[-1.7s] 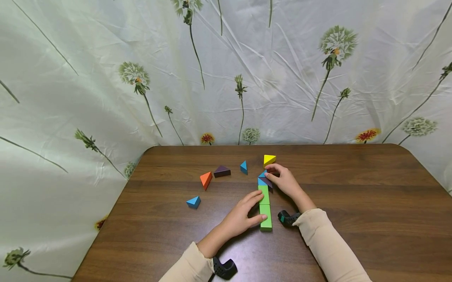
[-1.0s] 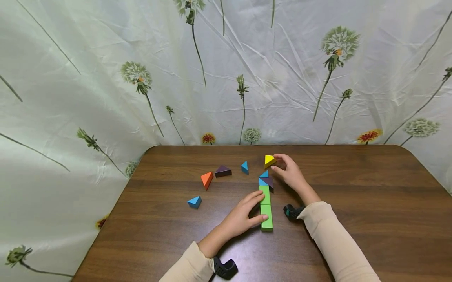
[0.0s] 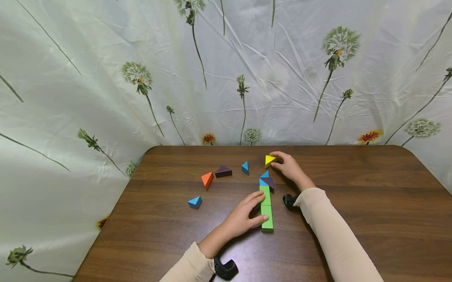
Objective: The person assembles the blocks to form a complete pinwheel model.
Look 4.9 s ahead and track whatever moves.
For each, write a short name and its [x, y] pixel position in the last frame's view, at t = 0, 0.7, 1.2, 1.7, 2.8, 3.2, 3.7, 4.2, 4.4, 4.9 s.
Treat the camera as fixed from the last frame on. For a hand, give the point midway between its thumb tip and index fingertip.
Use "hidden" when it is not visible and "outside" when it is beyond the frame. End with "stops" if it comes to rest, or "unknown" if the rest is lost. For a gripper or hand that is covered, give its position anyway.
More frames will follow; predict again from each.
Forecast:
yellow triangular block: [270, 161] [267, 162] [264, 165] [263, 166] [261, 170] stops
right hand: [270, 159] [267, 161] [264, 163] [263, 163] [261, 167] [261, 168] [261, 168] [262, 164] [264, 163] [268, 173]

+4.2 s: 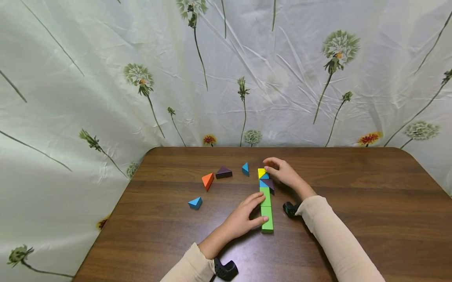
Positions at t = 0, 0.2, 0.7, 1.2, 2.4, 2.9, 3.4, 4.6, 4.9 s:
small blue triangular block: [246, 168] [246, 168] [246, 168] [246, 168] [246, 168] [246, 168] [245, 168] [252, 173] [254, 173]
right hand: [262, 165] [264, 164] [268, 174] [264, 194] [263, 199] stops

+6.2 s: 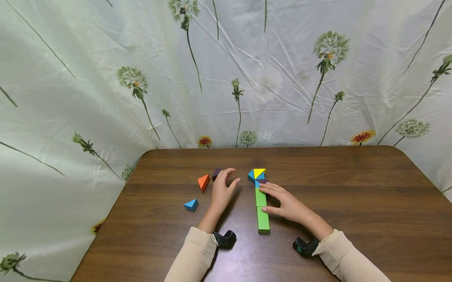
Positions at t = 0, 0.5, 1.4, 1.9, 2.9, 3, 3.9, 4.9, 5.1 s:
dark purple triangular block: [216, 173] [216, 173] [221, 173] [222, 172] [240, 180] [241, 179] [244, 178] stops
left hand: [236, 175] [222, 172] [219, 170] [220, 171] [240, 177] [239, 177] [244, 177] [240, 174] [232, 173]

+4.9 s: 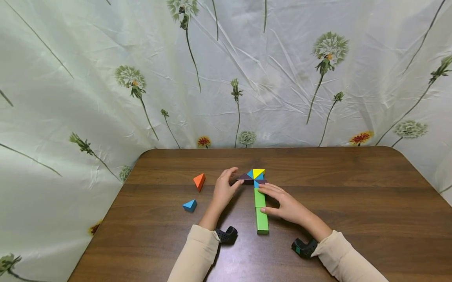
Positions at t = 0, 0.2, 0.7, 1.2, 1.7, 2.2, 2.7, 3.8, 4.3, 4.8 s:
small blue triangular block: [190, 205] [190, 205] [190, 205] [190, 205] [190, 204] [198, 197] [216, 184] [241, 186] [245, 186] [245, 186]
left hand: [239, 175] [231, 173] [211, 180] [194, 194] [190, 206] [197, 200] [216, 186] [237, 187] [241, 189] [241, 188]

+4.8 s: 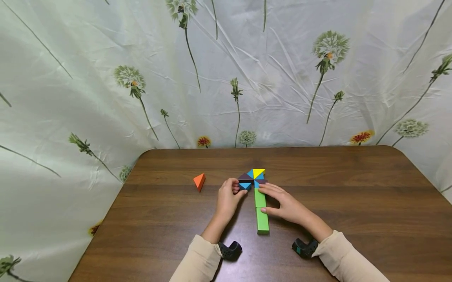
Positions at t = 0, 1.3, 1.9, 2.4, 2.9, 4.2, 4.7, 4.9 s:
orange triangular block: [199, 182] [199, 182] [199, 182] [199, 182] [200, 181] [203, 177] [216, 173] [224, 175]
left hand: [241, 188] [244, 186] [242, 182] [220, 173] [201, 174] [199, 177] [213, 173] [222, 175]

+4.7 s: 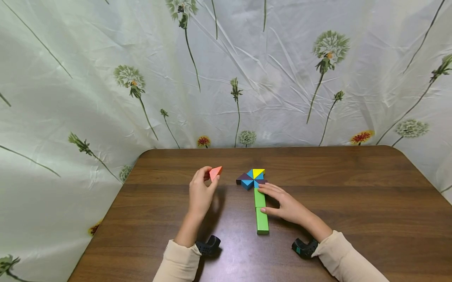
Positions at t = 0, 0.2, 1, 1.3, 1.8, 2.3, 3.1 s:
orange triangular block: [215, 173] [224, 175] [244, 189] [245, 192] [244, 193] [245, 195] [249, 191]
left hand: [213, 173] [222, 175] [242, 190] [244, 192] [244, 195] [242, 198] [246, 197]

